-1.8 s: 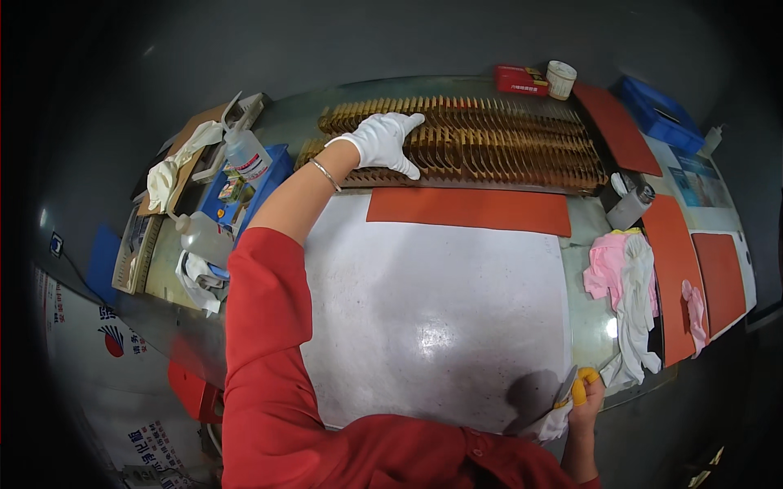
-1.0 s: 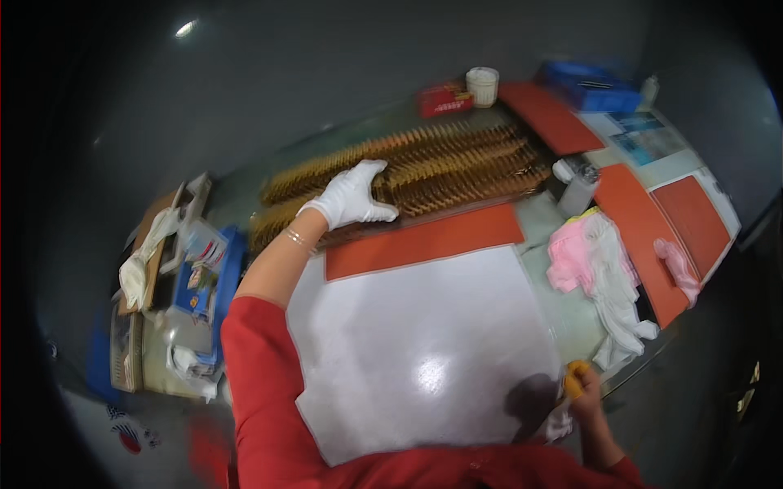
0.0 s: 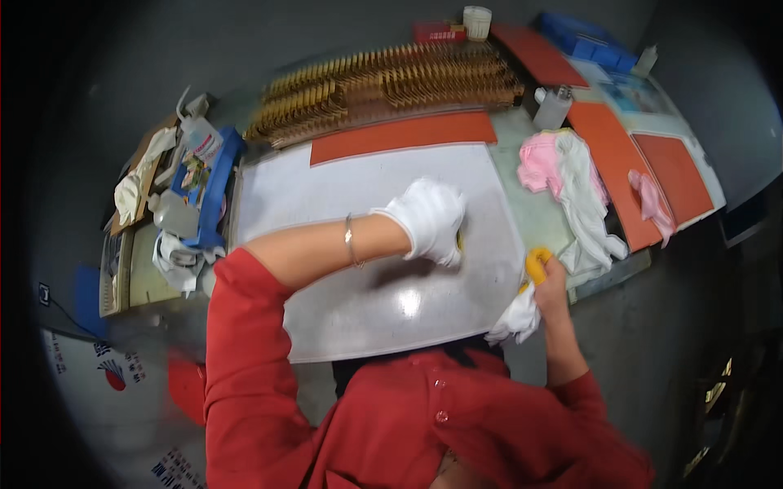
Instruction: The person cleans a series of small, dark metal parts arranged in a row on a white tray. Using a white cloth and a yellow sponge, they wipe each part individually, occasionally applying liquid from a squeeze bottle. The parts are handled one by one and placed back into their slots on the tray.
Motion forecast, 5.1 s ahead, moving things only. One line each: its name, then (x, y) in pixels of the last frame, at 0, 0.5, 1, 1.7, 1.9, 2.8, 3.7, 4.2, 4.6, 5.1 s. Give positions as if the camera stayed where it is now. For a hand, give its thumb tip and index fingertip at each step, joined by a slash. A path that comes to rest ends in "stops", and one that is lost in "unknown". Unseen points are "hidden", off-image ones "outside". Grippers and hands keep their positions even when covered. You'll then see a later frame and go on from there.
shiny rectangular metal plate: hidden (428, 250) (413, 245) stops
round gray pad: (526, 267) (526, 270) (529, 269) (545, 262) (548, 261) (544, 264) (538, 264) (533, 266) stops
small white cloth: (516, 318) (518, 318) (521, 319) (537, 317) (541, 315) (536, 316) (529, 318) (525, 318) stops
left hand: (448, 256)/(439, 221) (410, 260)/(420, 211) (371, 275)/(385, 210) (305, 275)/(291, 240) (293, 263)/(292, 242) (328, 234)/(335, 218) (420, 214)/(400, 192) (463, 209)/(439, 190) (503, 212)/(465, 185) (528, 225)/(503, 192)
right hand: (526, 259)/(525, 260) (529, 261)/(527, 259) (534, 261)/(530, 256) (551, 257)/(546, 250) (557, 256)/(551, 249) (551, 258)/(547, 248) (546, 256)/(540, 251) (543, 259)/(536, 253) stops

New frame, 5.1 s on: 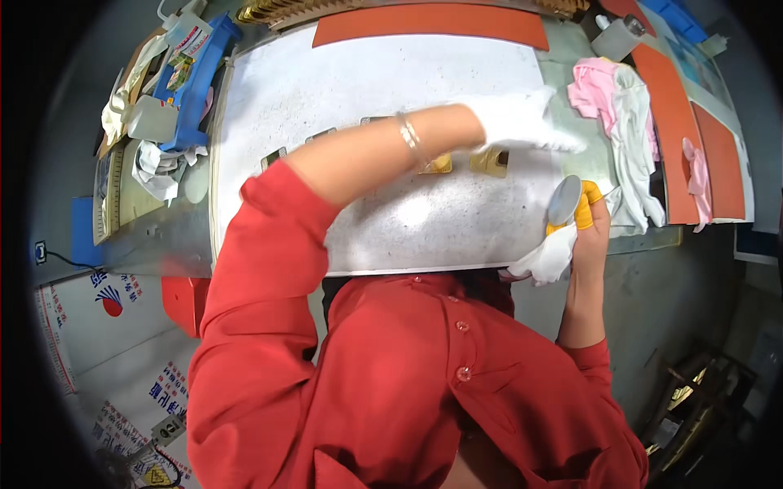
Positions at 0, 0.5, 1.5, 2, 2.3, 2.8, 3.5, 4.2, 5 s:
round gray pad: (564, 200) (401, 124) (153, 55) (145, 57) (157, 29) (639, 138) (625, 158) (499, 131) (491, 147)
small white cloth: (546, 258) (437, 207) (189, 77) (181, 82) (191, 69) (626, 209) (626, 210) (541, 192) (521, 219)
left hand: (581, 153)/(551, 106) (368, 193)/(345, 150) (176, 110)/(157, 113) (174, 117)/(156, 118) (164, 112)/(130, 118) (586, 90)/(614, 77) (620, 109)/(632, 104) (471, 170)/(473, 103) (480, 170)/(482, 106)
right hand: (579, 194)/(571, 186) (407, 95)/(389, 104) (153, 40)/(151, 48) (148, 40)/(143, 58) (166, 14)/(150, 33) (642, 130)/(642, 132) (627, 154)/(631, 151) (502, 123)/(511, 118) (490, 149)/(506, 152)

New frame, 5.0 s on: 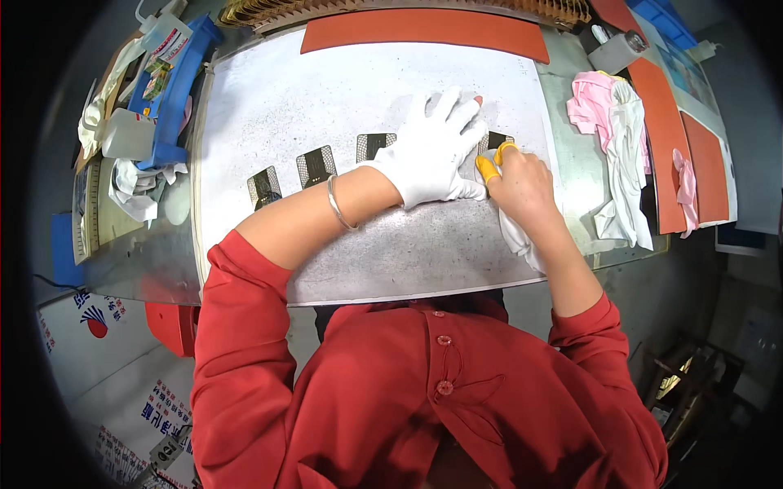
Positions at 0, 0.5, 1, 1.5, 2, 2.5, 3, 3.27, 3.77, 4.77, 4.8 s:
round gray pad: (488, 165) (487, 188) (482, 228) (423, 136) (424, 159) (436, 199) (385, 139) (382, 136) (375, 165) (322, 154) (322, 154)
small white cloth: (519, 237) (513, 262) (517, 286) (465, 210) (460, 237) (466, 271) (442, 221) (435, 211) (425, 245) (385, 212) (384, 212)
left hand: (479, 191)/(481, 123) (466, 206)/(480, 123) (416, 205)/(404, 123) (417, 192)/(402, 121) (413, 191)/(409, 123) (408, 209)/(413, 119) (357, 194)/(343, 128) (361, 195)/(351, 127) (359, 193)/(362, 128) (323, 210)/(290, 147) (324, 210)/(291, 145)
right hand: (488, 167)/(503, 169) (482, 189)/(501, 194) (478, 212)/(498, 210) (430, 139)/(436, 134) (431, 167)/(439, 165) (429, 203)/(450, 201) (390, 138)/(403, 133) (386, 139)/(396, 133) (376, 172)/(391, 168) (325, 154)/(337, 148) (325, 155)/(336, 149)

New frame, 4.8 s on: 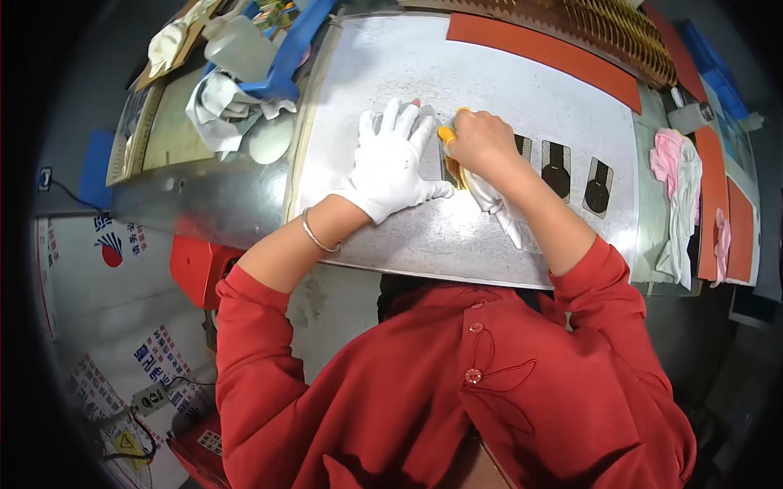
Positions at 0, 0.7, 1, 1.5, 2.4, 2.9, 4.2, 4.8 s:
shiny rectangular metal plate: (555, 171) (555, 171) (555, 171) (555, 171) (555, 171) hidden (558, 187) (565, 171)
round gray pad: (451, 137) (451, 181) (457, 203) (393, 136) (389, 200) (639, 258) stops
small white cloth: (498, 205) (501, 260) (499, 272) (457, 209) (485, 235) (621, 306) (627, 298) (626, 298)
left hand: (445, 188)/(429, 119) (436, 209)/(442, 123) (431, 207)/(437, 121) (391, 199)/(372, 128) (367, 222)/(377, 129) (580, 218)/(613, 156) (550, 206)/(571, 147) (546, 210)/(564, 142)
right hand: (456, 139)/(464, 137) (447, 186)/(466, 188) (456, 209)/(471, 209) (393, 139)/(405, 134) (389, 209)/(398, 205) (645, 250)/(640, 245) (654, 255)/(647, 249) (651, 254)/(646, 248)

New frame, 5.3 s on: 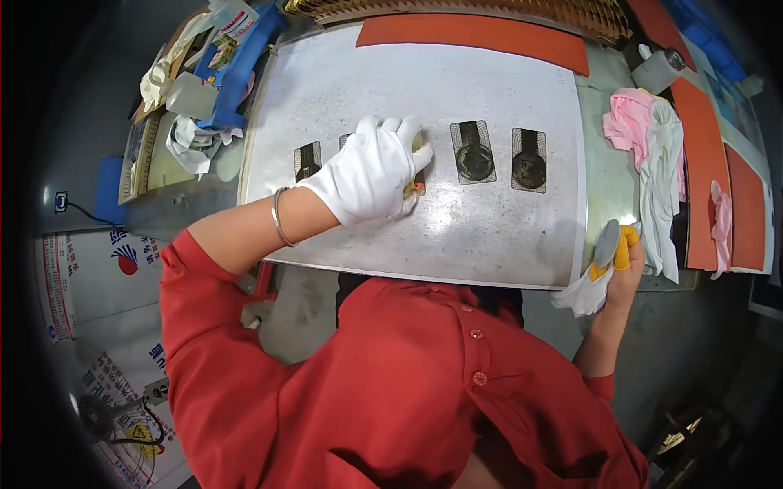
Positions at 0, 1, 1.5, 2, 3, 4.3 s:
shiny rectangular metal plate: (416, 169) (407, 153) stops
shiny rectangular metal plate: (346, 142) (368, 179) (349, 162) stops
shiny rectangular metal plate: (307, 161) (307, 161) (310, 171) (312, 191) (297, 174) (297, 174)
round gray pad: (607, 244) (615, 240) (621, 240) stops
small white cloth: (582, 293) (591, 293) (596, 294) (598, 290) stops
left hand: (408, 192)/(428, 148) (357, 195)/(364, 159) (323, 198)/(317, 131) (312, 204)/(313, 166) (309, 144)/(326, 123) (309, 110)/(332, 112)
right hand: (620, 237)/(612, 231) (628, 235)/(622, 225) (632, 236)/(627, 227) stops

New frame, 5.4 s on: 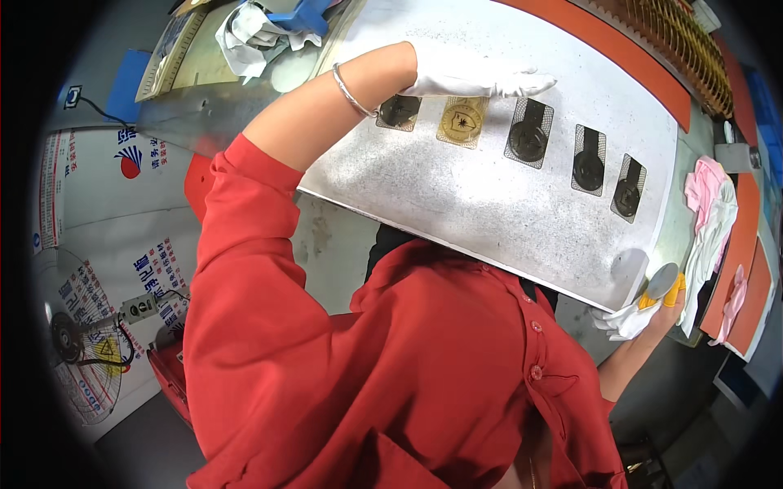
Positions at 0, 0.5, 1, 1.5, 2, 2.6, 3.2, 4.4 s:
round gray pad: (662, 281) (657, 280) (658, 280) (655, 279) (655, 281) (565, 182) (546, 163) (548, 179)
small white cloth: (626, 320) (622, 319) (623, 318) (621, 318) (621, 319) (599, 263) (585, 234) (597, 243)
left hand: (540, 98)/(535, 74) (592, 120)/(583, 95) (610, 128)/(604, 106) (619, 144)/(613, 114) (625, 153)/(617, 118) (511, 159)/(543, 95) (510, 140)/(520, 89) (511, 147)/(520, 94)
right hand: (670, 283)/(670, 271) (669, 281)/(668, 270) (668, 282)/(667, 269) (667, 280)/(663, 269) (667, 280)/(663, 270) (564, 182)/(571, 179) (553, 160)/(551, 153) (550, 176)/(549, 166)

